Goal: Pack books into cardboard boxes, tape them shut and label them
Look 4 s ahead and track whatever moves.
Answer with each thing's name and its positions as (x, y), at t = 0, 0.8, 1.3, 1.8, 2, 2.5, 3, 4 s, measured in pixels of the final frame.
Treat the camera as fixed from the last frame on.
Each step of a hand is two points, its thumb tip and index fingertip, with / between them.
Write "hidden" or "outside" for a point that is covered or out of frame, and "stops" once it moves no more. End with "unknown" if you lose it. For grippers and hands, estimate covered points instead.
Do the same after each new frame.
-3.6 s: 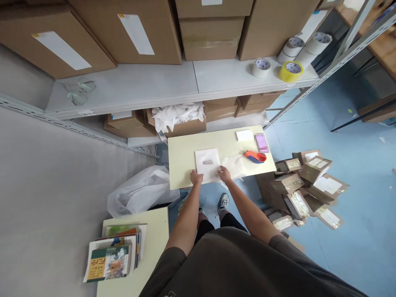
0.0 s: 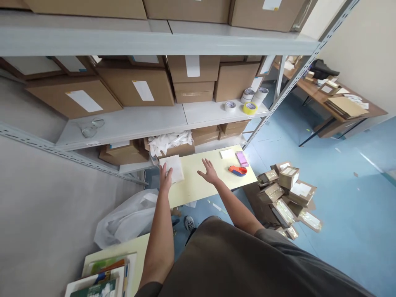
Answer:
translucent white wrapping sheet: (173, 172) (180, 178) stops
brown cardboard box with white labels: hidden outside outside outside outside outside (167, 275) (177, 197)
left hand: (170, 168)/(165, 163) outside outside outside outside outside outside (162, 216)/(159, 212)
right hand: (197, 172)/(201, 160) (157, 272)/(145, 256) outside outside outside outside (204, 218)/(201, 211) (206, 187)/(205, 184)

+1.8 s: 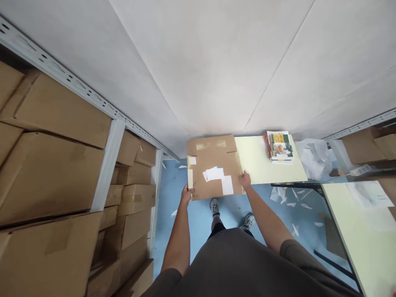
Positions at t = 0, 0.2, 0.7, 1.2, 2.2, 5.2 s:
brown cardboard box with white labels: (215, 167) (215, 170) (265, 180) outside outside outside
left hand: (195, 188)/(193, 185) (193, 190)/(190, 188) (225, 204)/(216, 198) (315, 194)/(305, 185) outside outside
right hand: (239, 177)/(239, 176) (239, 177)/(239, 176) (289, 190)/(286, 184) (392, 241)/(389, 236) (385, 240)/(387, 238) outside

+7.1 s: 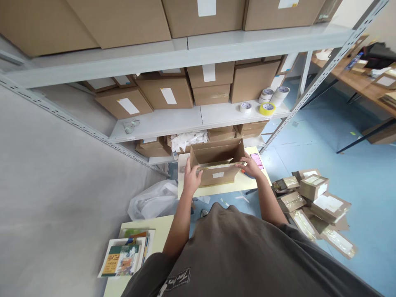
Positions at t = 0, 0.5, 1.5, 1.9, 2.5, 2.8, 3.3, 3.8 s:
brown cardboard box with white labels: (217, 164) (218, 164) (220, 170) (221, 173) (221, 174) (223, 173) (222, 171) (219, 171)
left hand: (201, 170)/(201, 169) (203, 172)/(204, 170) (203, 176)/(203, 177) (203, 177)/(202, 174) (203, 175)/(193, 166) (207, 170)/(201, 157) (204, 165)/(198, 164) (204, 165)/(199, 166)
right hand: (236, 165)/(239, 165) (239, 167)/(240, 166) (242, 171)/(246, 171) (240, 173)/(241, 172) (239, 170)/(245, 164) (239, 169)/(248, 160) (237, 169)/(240, 161) (236, 168)/(240, 163)

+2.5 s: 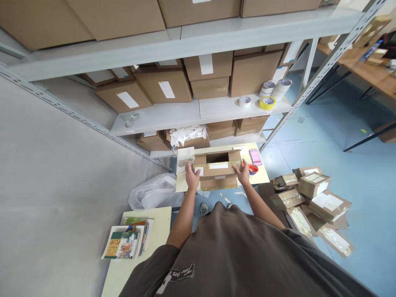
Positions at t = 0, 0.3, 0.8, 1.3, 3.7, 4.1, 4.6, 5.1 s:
red and blue tape dispenser: (252, 169) (252, 169) (252, 169) (252, 169) (218, 156) (216, 158) (224, 157) (227, 157)
left hand: (199, 169)/(189, 160) (202, 164)/(197, 152) (201, 160)/(195, 158) (200, 159)/(196, 161) (200, 158)/(197, 156) (207, 152)/(209, 154) (195, 155)/(198, 158) (192, 161)/(195, 163)
right hand: (234, 166)/(242, 159) (234, 164)/(244, 155) (233, 164)/(236, 157) (232, 164)/(237, 158) (220, 158)/(223, 159) (219, 160)/(223, 160) (226, 156)/(234, 157) (227, 156)/(235, 156)

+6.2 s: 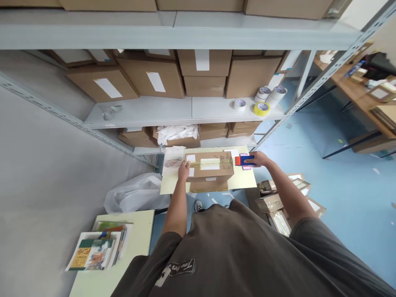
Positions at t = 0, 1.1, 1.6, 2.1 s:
red and blue tape dispenser: (244, 160) (238, 174) (241, 180) (241, 180)
right hand: (244, 161)/(252, 161) (239, 174)/(243, 175) (234, 164)/(232, 162) (229, 162)/(230, 164)

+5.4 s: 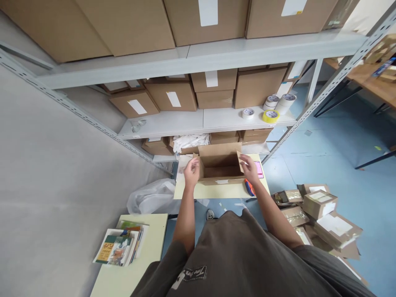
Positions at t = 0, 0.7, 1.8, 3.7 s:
brown cardboard box with white labels: (220, 164) (220, 165) (222, 165) (230, 171)
left hand: (197, 164)/(196, 158) (212, 182)/(206, 173) (213, 181)/(206, 169) (174, 180)/(175, 176)
right hand: (237, 164)/(236, 158) (237, 182)/(237, 161) (234, 177)/(239, 163) (187, 175)/(189, 175)

